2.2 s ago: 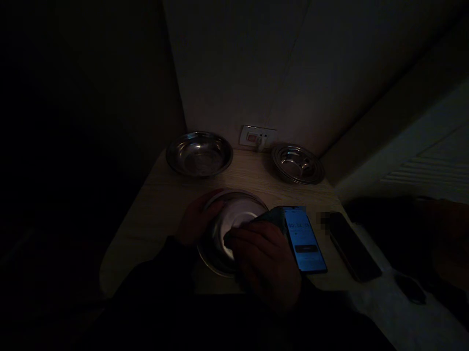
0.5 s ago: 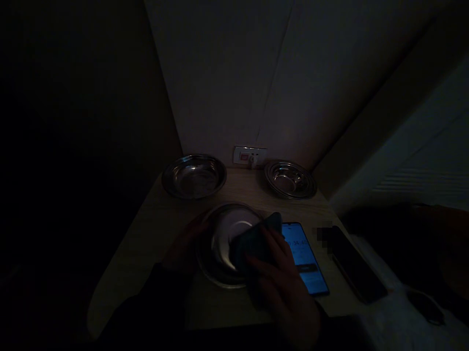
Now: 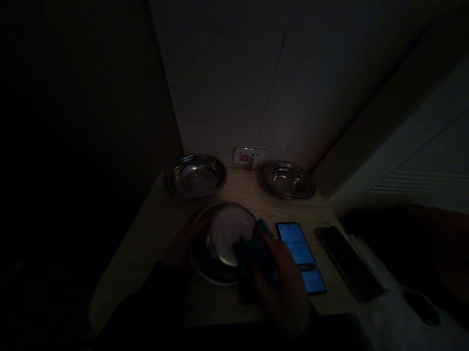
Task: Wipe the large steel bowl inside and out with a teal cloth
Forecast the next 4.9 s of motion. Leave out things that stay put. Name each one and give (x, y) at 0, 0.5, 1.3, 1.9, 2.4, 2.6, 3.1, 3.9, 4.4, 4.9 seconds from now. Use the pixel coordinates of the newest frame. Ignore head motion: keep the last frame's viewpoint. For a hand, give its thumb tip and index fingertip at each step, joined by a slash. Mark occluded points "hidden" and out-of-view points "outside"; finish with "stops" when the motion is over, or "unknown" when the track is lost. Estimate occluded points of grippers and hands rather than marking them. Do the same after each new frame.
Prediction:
teal cloth: (256, 256) (248, 257) (235, 258) (240, 260) (239, 260) (246, 261) (239, 267) (239, 260) (234, 257) (234, 248)
left hand: (210, 216)/(217, 204) (209, 215)/(212, 207) (214, 215)/(212, 211) (215, 217)/(210, 210) (216, 218)/(211, 209) (217, 220)/(213, 210) stops
right hand: (263, 258)/(264, 232) (256, 269)/(246, 243) (233, 270)/(223, 260) (244, 272)/(233, 261) (247, 271)/(237, 260) (256, 277)/(247, 265) (246, 266)/(236, 257) (241, 269)/(232, 261) (238, 268)/(230, 260) (239, 261)/(231, 254)

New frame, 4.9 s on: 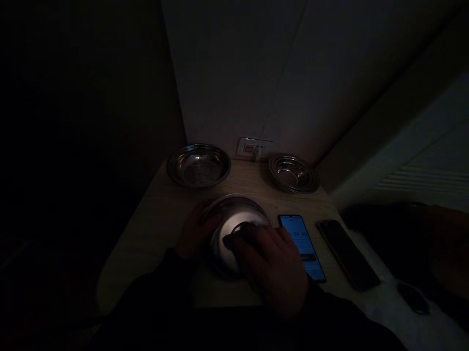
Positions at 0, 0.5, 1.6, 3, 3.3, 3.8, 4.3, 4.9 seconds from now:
large steel bowl: (237, 234) (234, 234) (234, 236) (238, 235) (236, 236) (235, 237) (240, 237) (235, 243)
teal cloth: (238, 236) (241, 227) (232, 231) (237, 258) (235, 232) (239, 249) (273, 252) (265, 254)
right hand: (242, 248)/(234, 241) (246, 240)/(239, 232) (233, 241)/(227, 232) (239, 268)/(229, 263) (240, 242)/(233, 234) (243, 258)/(234, 249) (285, 263)/(278, 247) (271, 264)/(264, 250)

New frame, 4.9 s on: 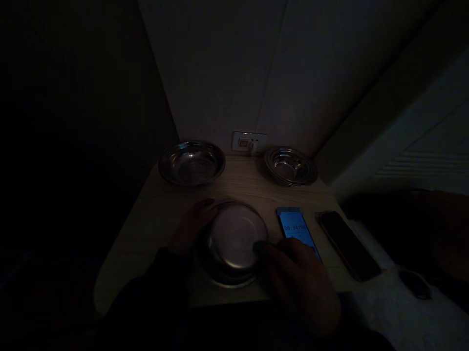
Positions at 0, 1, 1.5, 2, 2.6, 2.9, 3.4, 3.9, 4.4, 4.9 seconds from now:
teal cloth: (262, 251) (264, 239) (249, 250) (254, 254) (246, 243) (249, 246) (241, 234) (268, 247) (247, 266) (239, 256)
right hand: (268, 260)/(260, 246) (271, 251)/(263, 235) (256, 267)/(246, 259) (256, 262)/(248, 255) (252, 261)/(244, 252) (255, 259)/(248, 250) (246, 248)/(239, 238) (281, 260)/(265, 248) (251, 278)/(240, 273) (237, 266)/(231, 269)

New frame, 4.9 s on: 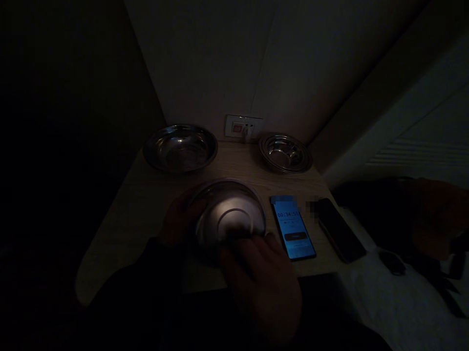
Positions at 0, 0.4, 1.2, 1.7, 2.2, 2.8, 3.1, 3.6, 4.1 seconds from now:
teal cloth: (232, 244) (252, 252) (237, 245) (253, 222) (240, 212) (236, 206) (223, 229) (216, 212) (249, 240)
right hand: (229, 253)/(223, 256) (261, 260)/(250, 250) (239, 257)/(231, 252) (259, 234)/(250, 225) (244, 224)/(237, 214) (239, 215)/(233, 206) (217, 241)/(212, 235) (214, 222)/(207, 211) (262, 253)/(251, 240)

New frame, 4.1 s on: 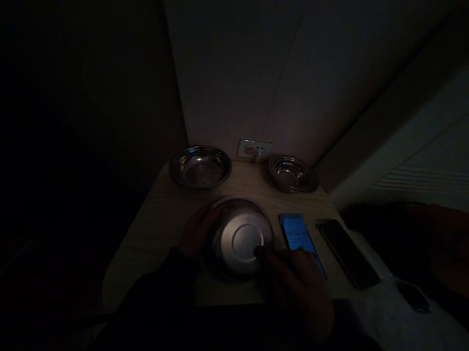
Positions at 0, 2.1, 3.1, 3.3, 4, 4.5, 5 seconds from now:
large steel bowl: (239, 237) (242, 239) (238, 245) (235, 249) (241, 240) (214, 242) (234, 247)
teal cloth: (262, 254) (279, 253) (242, 205) (234, 211) (273, 262) (301, 276) (311, 277)
left hand: (222, 207)/(225, 201) (219, 208)/(222, 200) (203, 200)/(233, 201) (202, 200)/(233, 205) (208, 209)/(221, 209) (202, 212)/(196, 198) (247, 265)/(270, 248)
right hand: (274, 268)/(264, 255) (286, 249)/(279, 234) (245, 205)/(239, 207) (234, 215)/(228, 213) (223, 311)/(216, 306) (320, 239)/(306, 226) (333, 244)/(316, 230)

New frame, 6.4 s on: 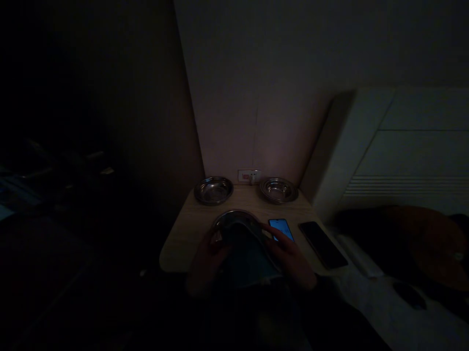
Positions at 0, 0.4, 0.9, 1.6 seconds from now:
left hand: (233, 240)/(222, 225) (231, 250)/(234, 239) (226, 236)/(221, 229) (250, 255)/(244, 244)
right hand: (263, 239)/(258, 227) (263, 278)/(249, 242) (265, 249)/(261, 251) (260, 251)/(254, 235)

